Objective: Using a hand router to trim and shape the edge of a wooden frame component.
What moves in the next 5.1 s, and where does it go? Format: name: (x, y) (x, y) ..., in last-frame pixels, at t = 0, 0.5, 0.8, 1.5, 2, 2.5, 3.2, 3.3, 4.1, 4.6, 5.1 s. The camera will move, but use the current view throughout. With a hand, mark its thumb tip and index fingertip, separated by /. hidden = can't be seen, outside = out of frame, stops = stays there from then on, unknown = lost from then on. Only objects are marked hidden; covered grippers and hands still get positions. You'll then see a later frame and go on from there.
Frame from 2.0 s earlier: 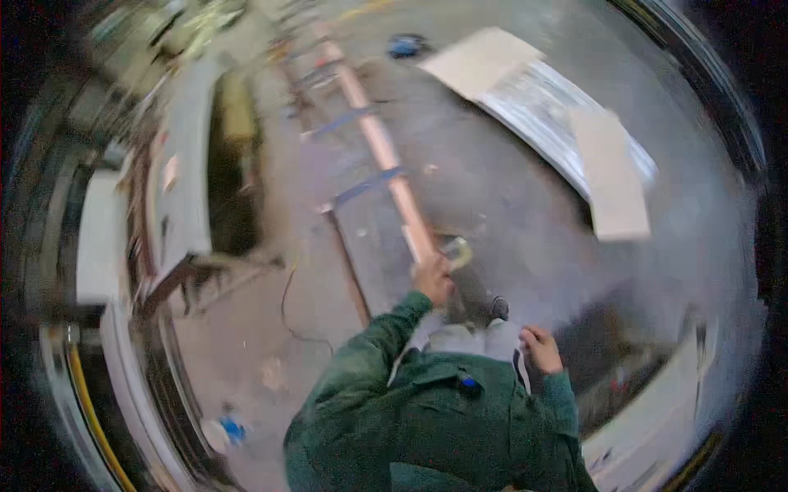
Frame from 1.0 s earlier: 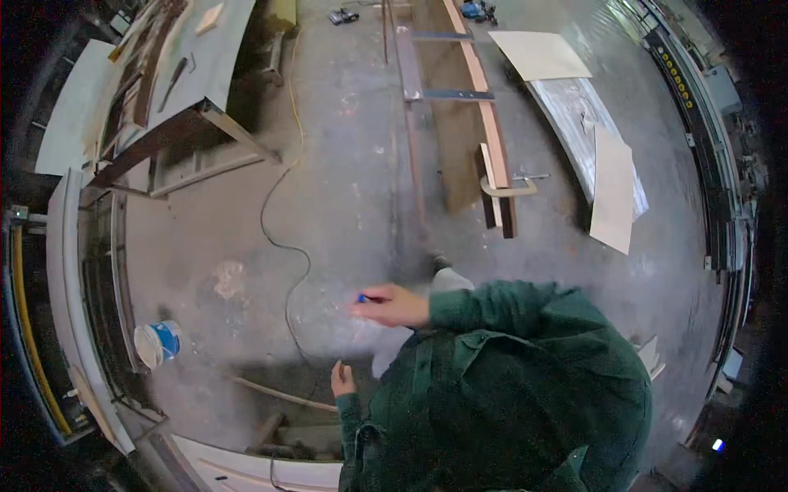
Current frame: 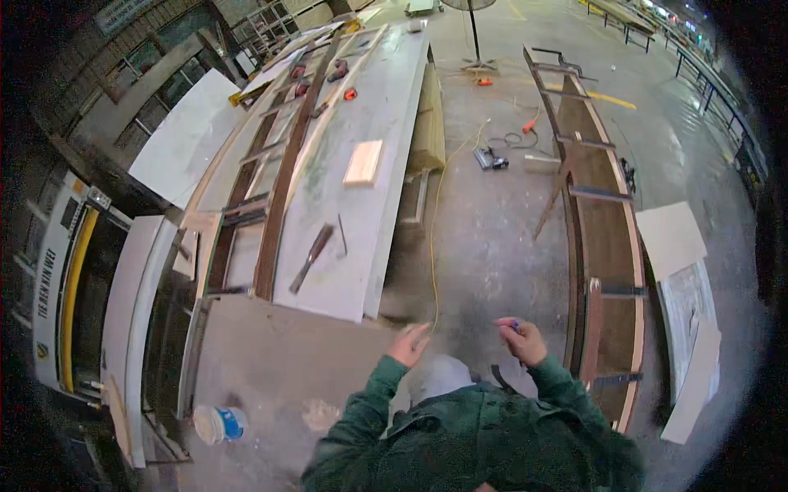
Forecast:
blue and white pen: (513, 326) hidden hidden hidden (521, 324) (550, 418) (562, 465) (563, 472) (609, 424) (609, 425) (610, 447)
orange and black tape measure: (350, 93) (350, 93) (350, 93) (456, 92) (551, 266) (590, 380) (638, 400) (639, 399) (637, 397) (636, 397) (614, 411)
left hand: (427, 340)/(428, 324) (377, 123)/(368, 112) (366, 109)/(350, 100) (457, 121)/(466, 113) (531, 269)/(548, 275) (557, 385)/(573, 383) (615, 399)/(619, 399) (615, 396)/(621, 397) (614, 395)/(620, 395) (613, 396)/(619, 395) (599, 419)/(606, 413)
right hand: (504, 328)/(497, 326) (522, 278)/(526, 286) (536, 282)/(537, 287) (498, 224)/(499, 230) (521, 300)/(523, 300) (563, 407)/(558, 406) (579, 458)/(577, 456) (582, 467)/(582, 461) (620, 413)/(618, 411) (619, 414)/(617, 413) (621, 441)/(626, 435)

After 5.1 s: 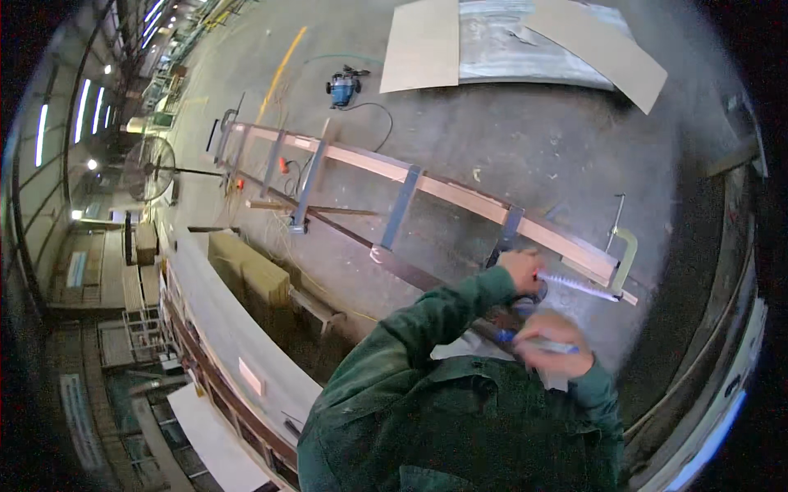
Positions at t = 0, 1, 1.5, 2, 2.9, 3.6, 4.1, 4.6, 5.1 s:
blue and white pen: (542, 343) (399, 436) (686, 350) stops
orange and black tape measure: (529, 280) (286, 402) stops
pale yellow C-clamp: (627, 256) (627, 256) (627, 256) (627, 256) (627, 256) (609, 259) (597, 250) (597, 264) (596, 288)
small flat wooden block: (600, 280) (600, 280) (600, 280) (600, 280) (581, 265) (577, 278) (583, 259) (581, 280) (582, 314)
left hand: (539, 283)/(542, 267) (299, 392)/(286, 388) (309, 381)/(292, 378) (559, 387)/(563, 366) (569, 264)/(581, 267) (571, 282)/(573, 281) (575, 281)/(577, 282) (571, 290)/(572, 290) (576, 290)/(574, 294)
right hand: (536, 341)/(533, 332) (325, 472)/(337, 456) (357, 480)/(352, 464) (588, 473)/(581, 462) (674, 282)/(670, 291) (595, 203)/(600, 218) (595, 207)/(598, 208) (587, 211)/(594, 215) (591, 204)/(592, 201)

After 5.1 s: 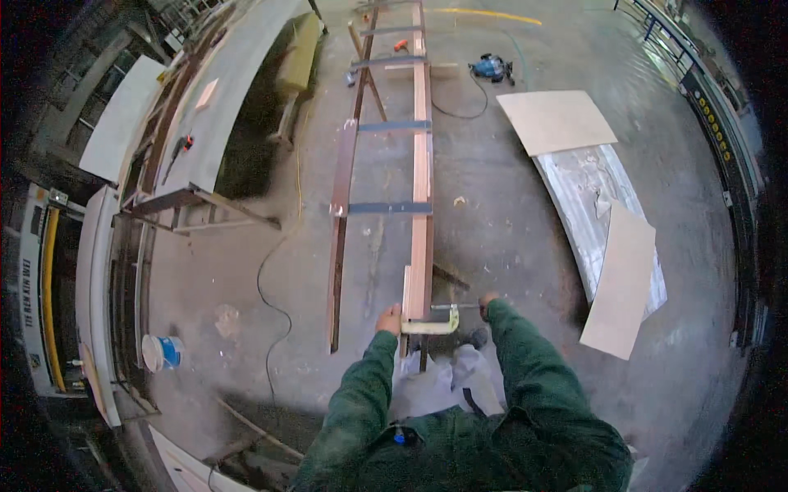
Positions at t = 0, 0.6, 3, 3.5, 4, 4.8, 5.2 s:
pale yellow C-clamp: (432, 326) (457, 320) (468, 376) outside outside hidden hidden
small flat wooden block: (405, 307) (433, 298) (439, 300) (386, 302) (572, 478) hidden hidden
left hand: (426, 297)/(422, 300) (428, 292)/(428, 295) (450, 321)/(441, 305) (464, 317)/(464, 314) (550, 463)/(567, 455) (639, 433)/(649, 436) (752, 241)/(755, 243)
right hand: (508, 304)/(511, 306) (513, 284)/(515, 290) (484, 380)/(486, 381) outside outside (546, 457)/(546, 454) (615, 360)/(613, 360)

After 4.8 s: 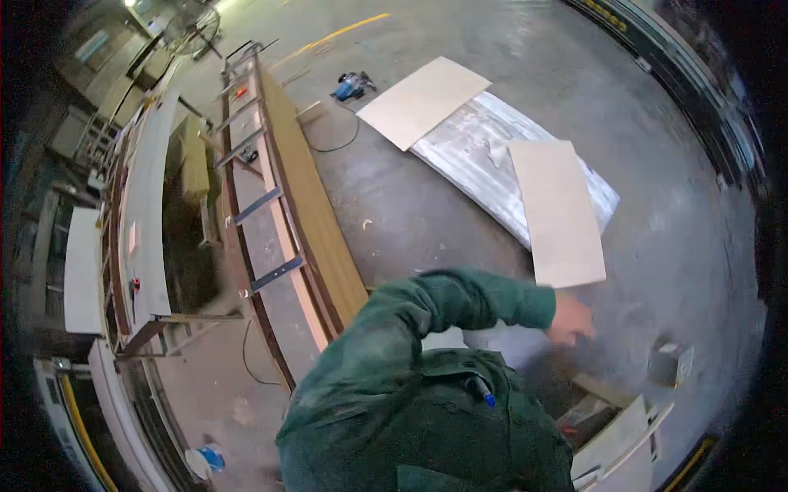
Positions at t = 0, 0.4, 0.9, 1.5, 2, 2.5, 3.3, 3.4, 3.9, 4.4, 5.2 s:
dark metal C-clamp: hidden hidden hidden (248, 38) (249, 37) (246, 39) (240, 39) (240, 40) (244, 41) (263, 52) hidden
left hand: (569, 344)/(589, 338) (476, 108)/(490, 102) (344, 31)/(348, 27) (278, 99)/(274, 100) (261, 92)/(253, 104) (258, 95)/(259, 102) (263, 94)/(263, 103) (264, 94)/(264, 103) (261, 91)/(262, 100) (260, 110)/(263, 121) (266, 68)/(259, 72)
right hand: (552, 400)/(552, 397) (540, 287)/(540, 287) (489, 173)/(491, 177) (354, 82)/(363, 86) (293, 54)/(292, 53) (288, 61)/(292, 61) (285, 57)/(289, 58) (286, 58)/(290, 59) (286, 59)/(291, 61) (286, 57)/(287, 61) (279, 40)/(281, 42)

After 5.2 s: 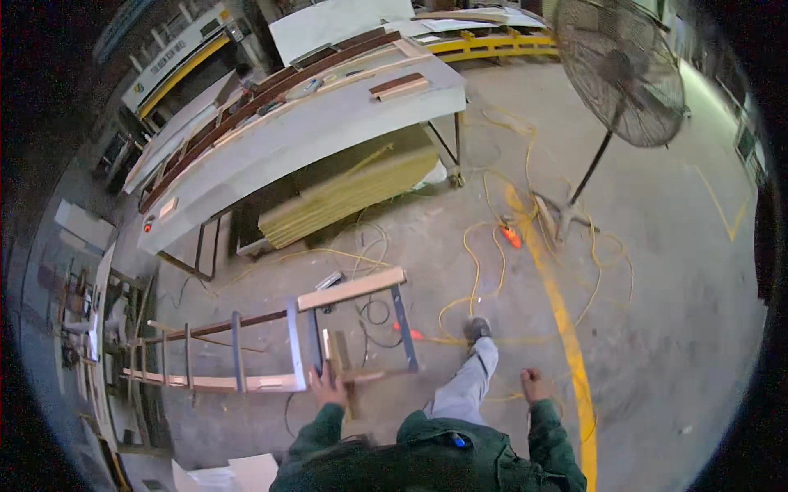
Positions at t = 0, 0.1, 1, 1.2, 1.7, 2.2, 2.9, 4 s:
left hand: (340, 379)/(324, 365) (342, 383)/(326, 369) (328, 165)/(313, 160) (313, 134)/(303, 133) (317, 130)/(304, 132) (320, 130)/(308, 130) (284, 155)/(277, 148) (314, 260)/(319, 273)
right hand: (522, 373)/(523, 374) (507, 351)/(508, 352) (386, 85)/(384, 82) (370, 74)/(367, 72) (347, 90)/(349, 82) (352, 93)/(353, 83) (346, 84)/(347, 79) (171, 236)/(167, 236)

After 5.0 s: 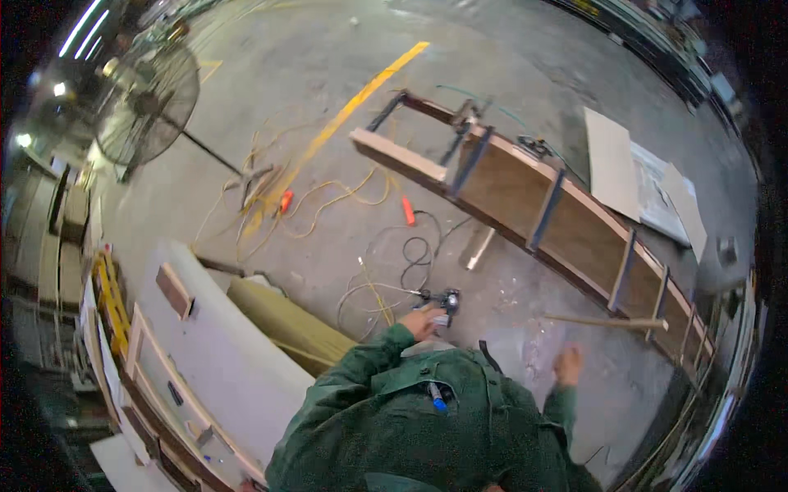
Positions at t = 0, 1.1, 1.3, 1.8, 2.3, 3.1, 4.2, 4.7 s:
thin metal rod: hidden (282, 151) (290, 131) (314, 98) (452, 121) (470, 120) (476, 112) (471, 111)
left hand: (435, 328)/(443, 312) (267, 154)/(270, 154) (271, 134)/(276, 134) (308, 94)/(310, 98) (389, 72)/(396, 75) (483, 122)/(486, 129) (483, 132)/(478, 130) (476, 106)/(480, 117)
right hand: (563, 356)/(563, 352) (295, 146)/(293, 154) (300, 129)/(301, 134) (320, 97)/(323, 103) (451, 114)/(449, 121) (461, 112)/(460, 117) (474, 105)/(467, 106) (472, 105)/(464, 106)

